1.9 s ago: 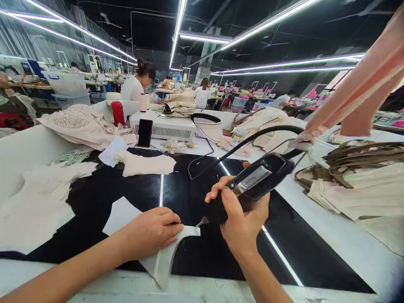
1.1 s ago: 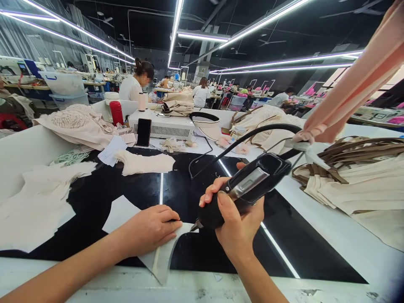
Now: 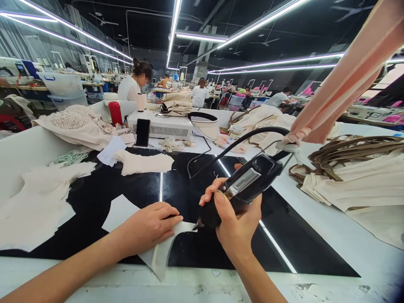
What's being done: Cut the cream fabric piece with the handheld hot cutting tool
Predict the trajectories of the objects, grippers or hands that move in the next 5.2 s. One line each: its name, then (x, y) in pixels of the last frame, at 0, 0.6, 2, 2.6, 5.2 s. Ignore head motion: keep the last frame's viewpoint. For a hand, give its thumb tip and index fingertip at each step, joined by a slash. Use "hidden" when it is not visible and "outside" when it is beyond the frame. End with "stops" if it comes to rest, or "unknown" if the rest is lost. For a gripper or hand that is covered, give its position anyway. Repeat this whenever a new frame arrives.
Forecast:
black handheld hot cutting tool: (241, 187) (244, 197) (225, 185) (218, 180) (241, 200)
cream fabric piece: (149, 236) (148, 226) (150, 225) (149, 223) (141, 221)
left hand: (174, 229)/(182, 221) (160, 233)/(174, 234) (188, 272)/(184, 235) (184, 277)/(184, 238) (149, 225)/(164, 227)
right hand: (212, 187)/(228, 178) (211, 196)/(227, 194) (199, 185)/(214, 183) (193, 183)/(207, 180) (211, 211)/(225, 197)

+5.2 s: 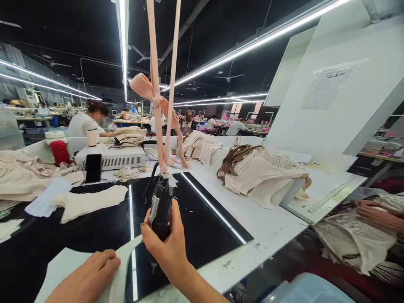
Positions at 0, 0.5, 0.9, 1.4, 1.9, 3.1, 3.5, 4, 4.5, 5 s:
black handheld hot cutting tool: (162, 208) (173, 206) (169, 202) (170, 201) (169, 202) (165, 197) (159, 196) (156, 195) (157, 199) (157, 200)
cream fabric piece: (88, 274) (114, 283) (109, 273) (110, 272) (111, 275) (114, 277) (114, 276) (115, 276) (122, 281) (120, 294)
left hand: (100, 274)/(119, 268) (116, 256)/(113, 259) (137, 272)/(138, 282) (141, 272)/(143, 272) (141, 285)/(146, 264) (136, 288)/(145, 267) (137, 287)/(147, 265) (137, 287)/(147, 265) (135, 300)/(137, 272) (125, 289)/(131, 269)
right hand: (139, 225)/(151, 209) (153, 209)/(164, 203) (150, 209)/(160, 203) (148, 210)/(161, 201) (148, 211)/(161, 201) (146, 204)/(162, 183) (142, 203)/(154, 190) (138, 200)/(151, 190) (137, 209)/(150, 196) (138, 209)/(153, 189)

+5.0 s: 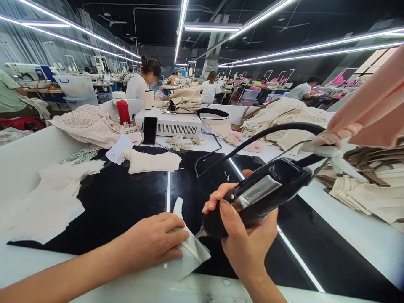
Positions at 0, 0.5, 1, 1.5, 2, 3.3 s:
black handheld hot cutting tool: (254, 194) (243, 186) (242, 184) (232, 182) (234, 186) (238, 176)
left hand: (182, 253)/(187, 239) (184, 252)/(191, 239) (183, 252)/(191, 238) (181, 255)/(191, 239) (177, 219)/(188, 224) (170, 225)/(186, 230)
right hand: (218, 195)/(243, 175) (210, 186)/(230, 172) (210, 185)/(227, 176) (205, 181)/(217, 178) (207, 186)/(219, 182) (205, 175)/(224, 161)

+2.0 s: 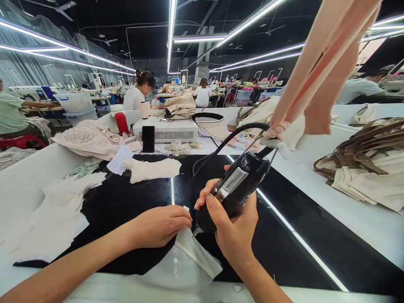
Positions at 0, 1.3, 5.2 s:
black handheld hot cutting tool: (233, 188) (235, 177) (197, 165)
cream fabric piece: (182, 261) (184, 266) outside
left hand: (181, 226)/(192, 231) (175, 233)/(192, 237) (201, 284)/(183, 280)
right hand: (206, 190)/(217, 185) (202, 179)/(220, 164) unknown

